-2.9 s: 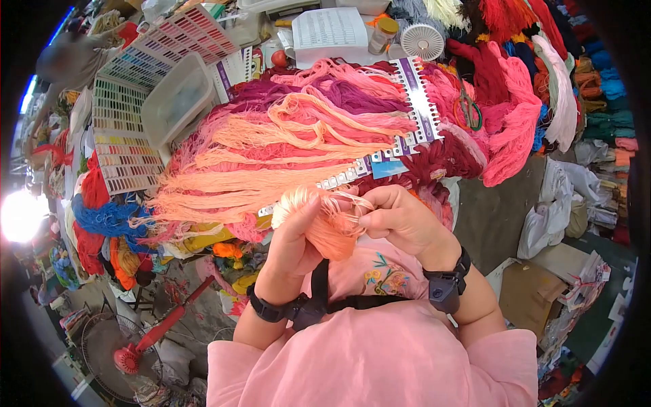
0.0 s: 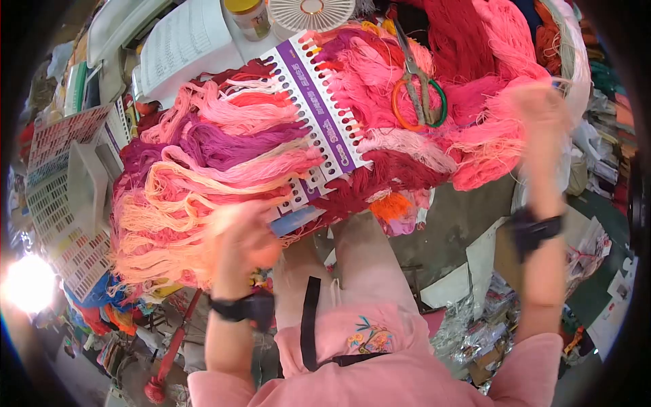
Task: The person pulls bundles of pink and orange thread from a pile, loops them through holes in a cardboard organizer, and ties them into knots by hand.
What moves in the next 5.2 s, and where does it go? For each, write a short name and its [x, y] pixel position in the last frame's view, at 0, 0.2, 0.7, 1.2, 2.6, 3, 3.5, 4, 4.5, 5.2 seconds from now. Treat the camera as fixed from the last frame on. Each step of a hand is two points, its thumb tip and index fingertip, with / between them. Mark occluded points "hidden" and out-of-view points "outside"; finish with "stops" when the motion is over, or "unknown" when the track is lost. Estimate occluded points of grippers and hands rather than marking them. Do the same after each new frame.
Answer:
thick peach thread skein: [239, 236] [285, 204] [288, 203] [270, 216] [275, 214] [205, 265] [286, 347] [265, 348] [258, 354] [259, 357]
thin peach thread bundle: hidden [402, 120] [393, 123] [396, 136] [306, 174] [251, 208] hidden hidden hidden hidden
left hand: [242, 215]/[252, 208] [321, 178]/[325, 174] [327, 170]/[331, 172] [302, 183]/[312, 173] [321, 181]/[321, 175] [175, 249]/[175, 240] outside/[251, 397] outside/[229, 405] [228, 400]/[221, 390] outside/[234, 406]
right hand: [519, 109]/[511, 97] [347, 158]/[346, 153] [338, 172]/[333, 160] [341, 173]/[335, 157] [331, 169]/[328, 164] [324, 169]/[317, 153] [270, 391]/[265, 391] [258, 398]/[256, 389] [244, 403]/[242, 394] [213, 375]/[214, 368]

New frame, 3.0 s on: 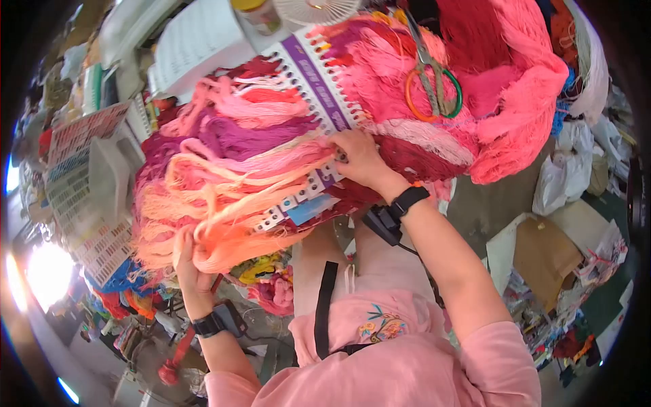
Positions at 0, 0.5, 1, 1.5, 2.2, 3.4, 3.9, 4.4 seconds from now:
thick peach thread skein: [224, 251] [299, 333] [279, 334] [272, 340] [273, 342] [257, 316] stops
left hand: [193, 236]/[193, 227] [260, 398]/[256, 379] [237, 402]/[237, 388] [238, 383]/[232, 373] [249, 398]/[244, 390] [232, 306]/[233, 302] [208, 266]/[211, 259] [212, 199]/[205, 189]
right hand: [337, 160]/[330, 144] [274, 375]/[271, 374] [266, 382]/[265, 373] [253, 387]/[253, 378] [226, 359]/[228, 352] [253, 305]/[256, 297] [272, 216]/[272, 208] [298, 183]/[295, 159]

